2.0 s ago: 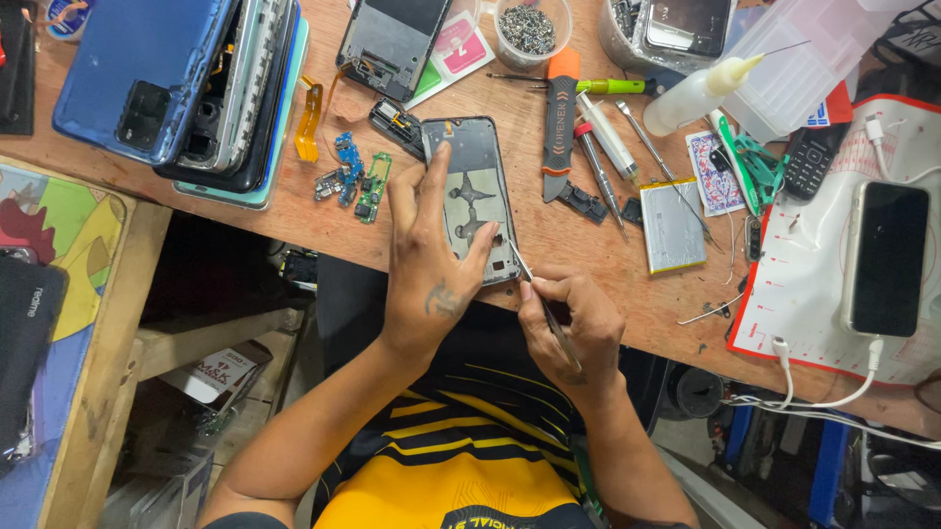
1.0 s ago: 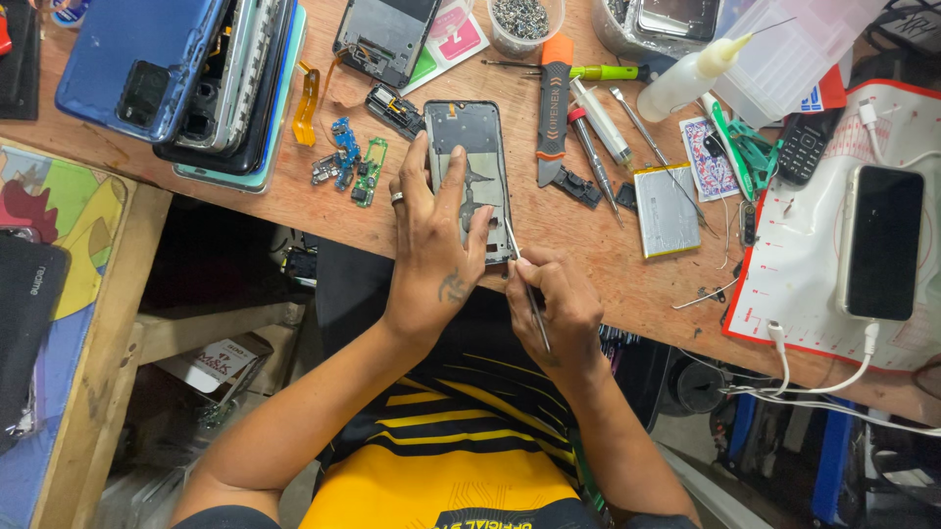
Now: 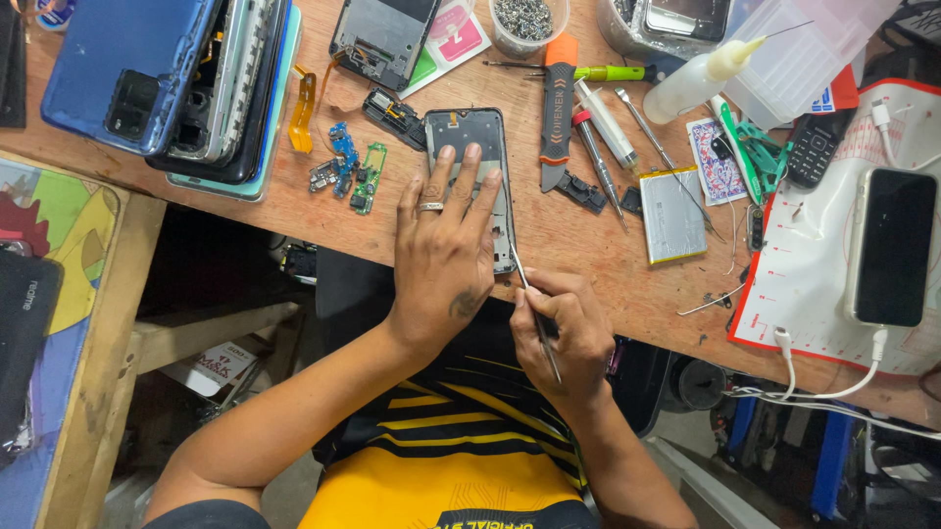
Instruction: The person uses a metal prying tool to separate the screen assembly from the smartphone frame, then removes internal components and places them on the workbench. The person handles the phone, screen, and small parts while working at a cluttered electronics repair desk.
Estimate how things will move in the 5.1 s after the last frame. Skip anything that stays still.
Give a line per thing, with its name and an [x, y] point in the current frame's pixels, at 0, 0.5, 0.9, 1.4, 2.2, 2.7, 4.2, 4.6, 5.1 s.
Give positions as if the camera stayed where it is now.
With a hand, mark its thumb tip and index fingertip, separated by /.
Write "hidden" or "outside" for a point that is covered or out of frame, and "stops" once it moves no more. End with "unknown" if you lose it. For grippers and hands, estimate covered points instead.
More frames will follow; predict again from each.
thin metal prying tool: [537, 317] [536, 315] [533, 306] [535, 312] [534, 311] [522, 295] [536, 300] [528, 295] [525, 292]
right hand: [516, 288]/[531, 298] [519, 286]/[533, 302] [518, 279]/[532, 291] [517, 284]/[532, 299] [516, 281]/[531, 294] [511, 269]/[520, 275] [519, 273]/[530, 284] [516, 268]/[526, 277] [513, 266]/[523, 267]

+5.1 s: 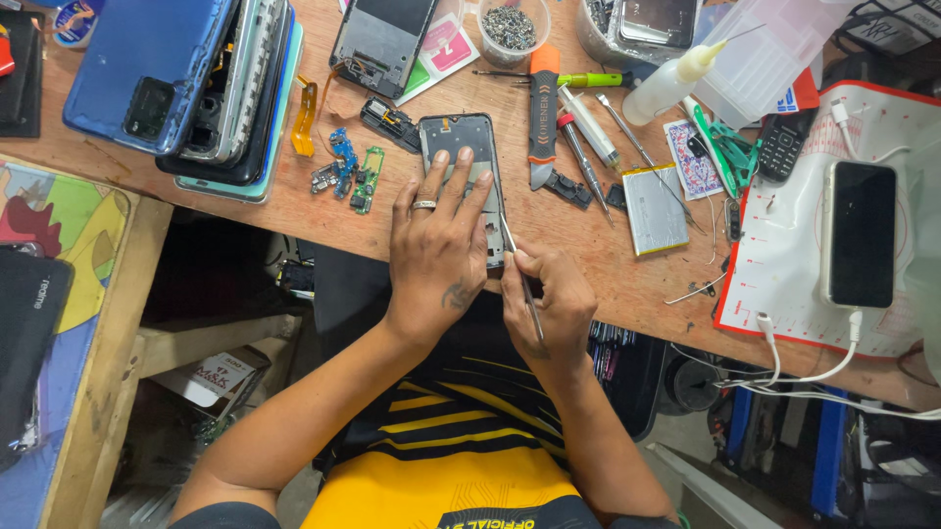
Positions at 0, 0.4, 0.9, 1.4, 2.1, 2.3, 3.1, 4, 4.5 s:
thin metal prying tool: [522, 282] [535, 294] [526, 283] [527, 287] [523, 282] [521, 277] [537, 303] [524, 270] [519, 244]
right hand: [510, 257]/[520, 258] [518, 270]/[529, 276] [510, 258]/[520, 261] [515, 262]/[525, 267] [509, 255]/[518, 260] [508, 250]/[517, 253] [519, 275]/[532, 283] [508, 249]/[515, 248] [506, 227]/[515, 224]

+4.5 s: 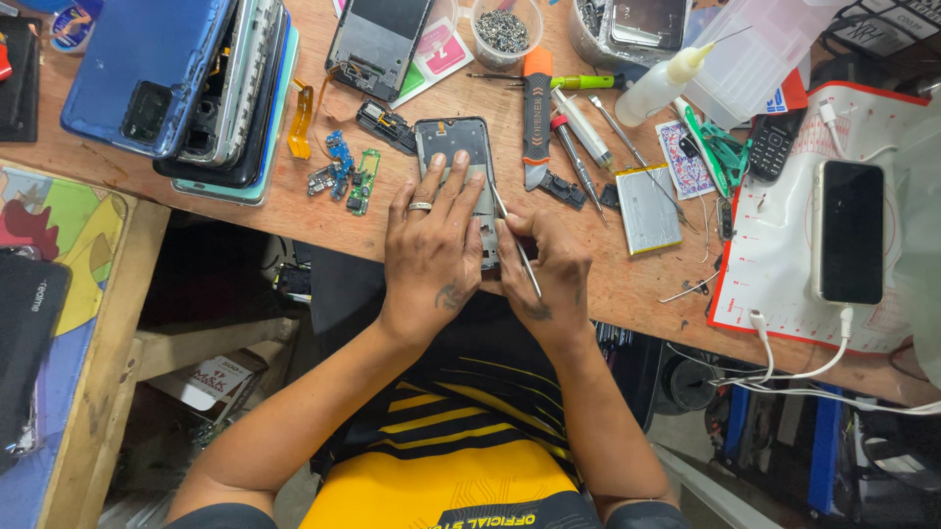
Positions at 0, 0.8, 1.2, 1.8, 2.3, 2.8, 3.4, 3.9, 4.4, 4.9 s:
smartphone frame with grey metal inner plate: [457, 197] [477, 185] [467, 187] stops
thin metal prying tool: [516, 242] [520, 269] [547, 301] [542, 302] [539, 296] [528, 277] [527, 276] [531, 284] [539, 298] [537, 302]
left hand: [475, 220]/[475, 170] [484, 220]/[451, 157] [466, 220]/[421, 140] [469, 219]/[418, 131] [473, 220]/[418, 131] [469, 222]/[415, 136] [467, 219]/[415, 133] [467, 221]/[415, 136] stops
right hand: [503, 225]/[512, 222] [502, 251]/[515, 233] [533, 274]/[539, 272] [527, 271]/[531, 271] [525, 270]/[529, 270] [517, 252]/[522, 245] [515, 251]/[520, 244] [518, 255]/[523, 251] [526, 269]/[530, 264] [525, 275]/[528, 269]

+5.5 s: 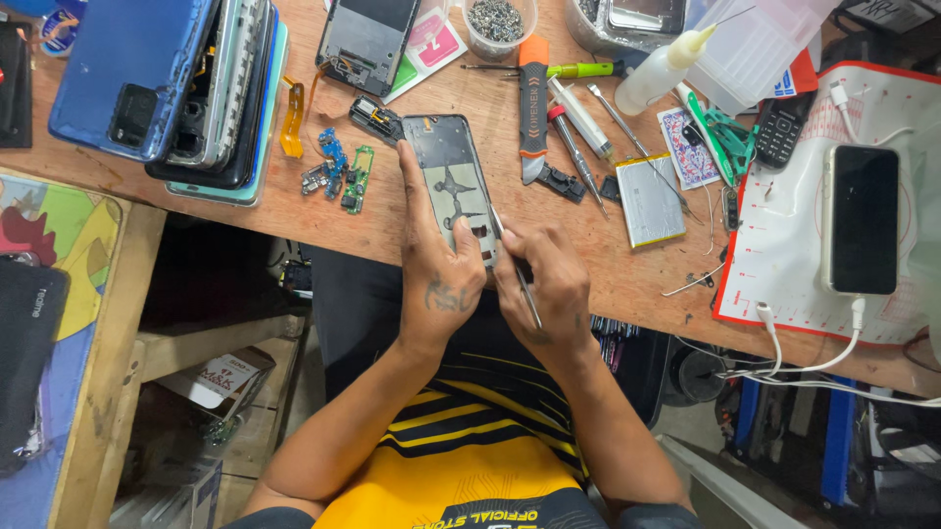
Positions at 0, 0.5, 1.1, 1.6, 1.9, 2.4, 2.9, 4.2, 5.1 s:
smartphone frame with grey metal inner plate: [453, 194] [455, 196] [457, 197] [455, 197] [455, 196] [458, 195] [462, 205] [454, 209] [454, 213]
thin metal prying tool: [516, 269] [520, 275] [528, 290] [520, 278] [527, 297] [545, 270] [550, 246] [579, 284] [530, 311]
left hand: [457, 226]/[398, 144] [459, 226]/[401, 144] [463, 225]/[399, 145] [463, 228]/[399, 148] [463, 227]/[398, 146] [461, 226]/[398, 144] [463, 251]/[396, 167] [461, 231]/[458, 183] [453, 233]/[397, 133]
right hand: [503, 246]/[508, 237] [506, 254]/[511, 245] [511, 270]/[518, 259] [506, 263]/[509, 249] [511, 275]/[516, 268] [520, 253]/[531, 233] [490, 242]/[501, 218] [591, 266]/[535, 265] [509, 289]/[516, 288]

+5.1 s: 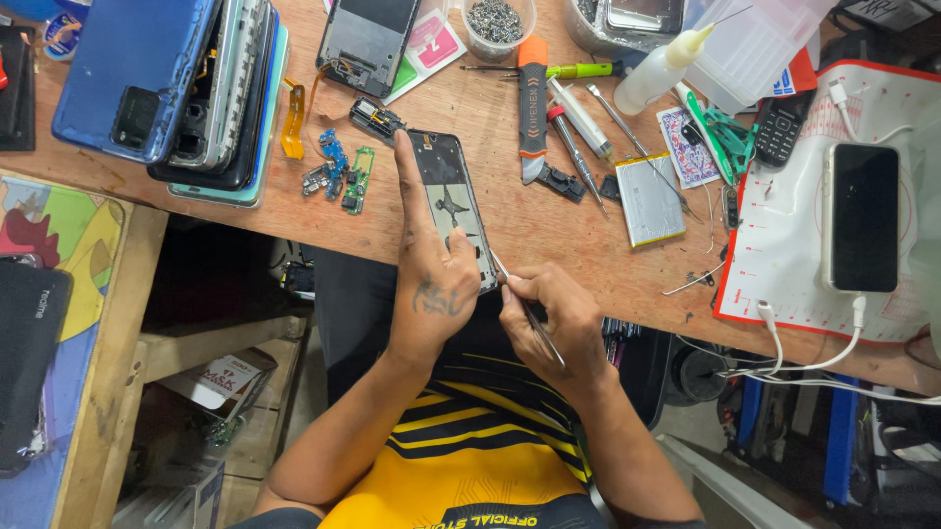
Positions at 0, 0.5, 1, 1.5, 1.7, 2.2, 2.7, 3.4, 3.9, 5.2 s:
smartphone frame with grey metal inner plate: [451, 212] [449, 213] [445, 214] [449, 219] [450, 218] [450, 217] [448, 215] [456, 232] stops
thin metal prying tool: [528, 309] [514, 302] [505, 266] [510, 270] [524, 285] [518, 264] [518, 249] [512, 270] [523, 265] [519, 266]
left hand: [451, 232]/[394, 132] [450, 232]/[392, 124] [445, 233]/[385, 133] [447, 235]/[392, 140] [447, 235]/[391, 144] [450, 234]/[390, 142] [450, 233]/[388, 142] [445, 195]/[400, 148] [447, 195]/[426, 141] [466, 202]/[449, 158]
right hand: [507, 287]/[514, 286] [500, 284]/[506, 278] [488, 246]/[494, 242] [493, 256]/[499, 246] [505, 262]/[516, 261] [499, 246]/[509, 240] [496, 229]/[505, 226] [494, 256]/[506, 249] [508, 244]/[517, 244] [504, 241]/[513, 241]

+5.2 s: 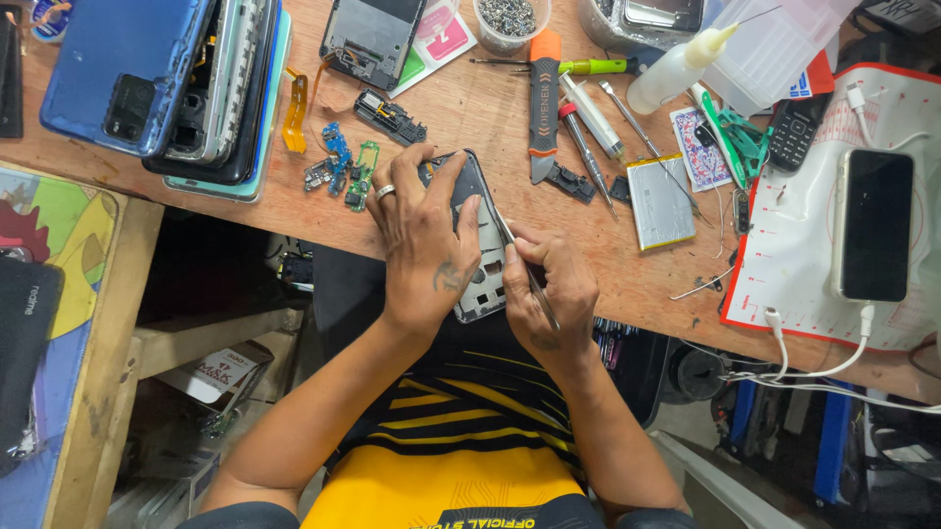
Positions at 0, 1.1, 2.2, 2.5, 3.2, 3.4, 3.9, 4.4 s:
thin metal prying tool: [528, 272] [524, 266] [538, 262] [536, 231] [510, 215] [502, 219] [531, 280] [553, 320]
left hand: [475, 204]/[458, 158] [473, 205]/[457, 155] [446, 177]/[433, 145] [448, 174]/[435, 152] stops
right hand: [513, 246]/[522, 246] [509, 239]/[515, 242] [515, 239]/[524, 235] [511, 208]/[520, 203] [491, 195]/[499, 191] [489, 199]/[501, 201] [519, 257]/[522, 252] [538, 293]/[544, 294]

